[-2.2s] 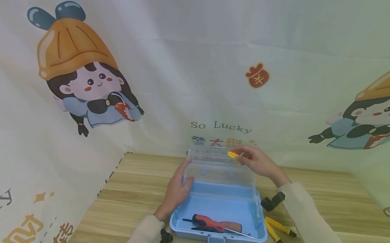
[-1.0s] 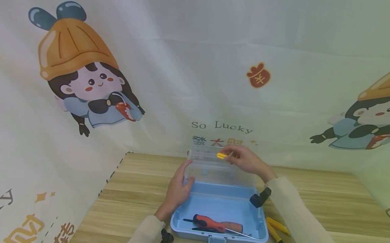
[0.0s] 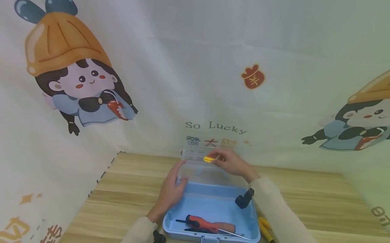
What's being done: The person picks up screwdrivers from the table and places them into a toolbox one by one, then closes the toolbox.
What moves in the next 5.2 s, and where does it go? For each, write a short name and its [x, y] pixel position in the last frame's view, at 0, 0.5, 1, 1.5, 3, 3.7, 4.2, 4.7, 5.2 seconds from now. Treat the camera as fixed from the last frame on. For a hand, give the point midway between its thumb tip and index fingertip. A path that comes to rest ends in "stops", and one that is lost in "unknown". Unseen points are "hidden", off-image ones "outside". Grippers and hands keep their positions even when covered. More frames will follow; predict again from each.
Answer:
right hand: [203, 157] [203, 159] [203, 159] [203, 159] [210, 154] [229, 161] [240, 170] [248, 180] [251, 189]

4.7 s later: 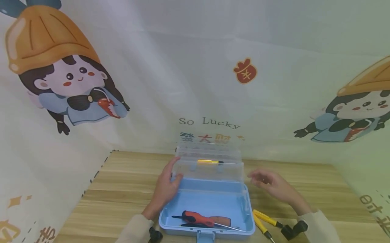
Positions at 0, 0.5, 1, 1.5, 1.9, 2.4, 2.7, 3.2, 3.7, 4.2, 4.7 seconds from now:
yellow-handled screwdriver: [269, 220] [269, 220] [269, 220] [269, 220] [269, 220] [269, 220] [273, 223] stops
right hand: [242, 175] [246, 183] [248, 192] [247, 195] [248, 198] stops

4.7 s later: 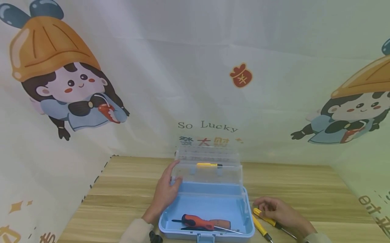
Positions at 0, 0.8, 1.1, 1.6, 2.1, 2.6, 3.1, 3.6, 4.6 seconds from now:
yellow-handled screwdriver: [270, 220] [270, 217] [269, 213] [270, 210] [271, 207] [273, 204] [275, 200] [276, 196] [273, 188]
right hand: [248, 203] [248, 199] [248, 195] [250, 193] [251, 190] [253, 187] [256, 182] [257, 178] [254, 170]

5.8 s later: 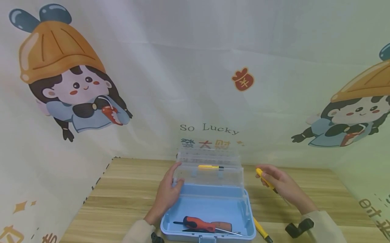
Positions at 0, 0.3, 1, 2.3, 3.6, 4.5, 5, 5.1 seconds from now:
yellow-handled screwdriver: [268, 183] [266, 182] [261, 177] [241, 165] [221, 157] [212, 156] [209, 158] [209, 158]
right hand: [249, 167] [247, 166] [242, 163] [226, 155] [210, 151] [202, 152] [200, 154] [199, 155]

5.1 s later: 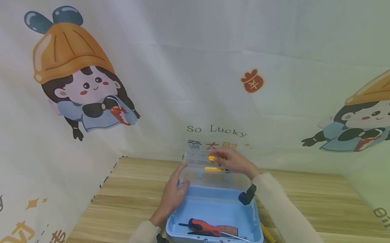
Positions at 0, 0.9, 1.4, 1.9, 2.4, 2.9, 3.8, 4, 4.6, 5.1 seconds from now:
right hand: [206, 156] [204, 160] [204, 159] [205, 160] [205, 160] [206, 160] [215, 157] [221, 158] [235, 164] [245, 172]

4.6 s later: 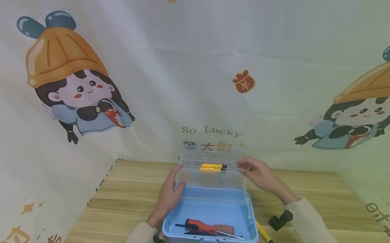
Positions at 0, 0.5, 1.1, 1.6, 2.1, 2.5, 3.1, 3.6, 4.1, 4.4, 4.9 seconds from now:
right hand: [230, 164] [240, 172] [246, 182] [247, 189] [249, 200] [247, 205] [247, 210] [246, 212] [246, 210] [247, 209] [248, 208]

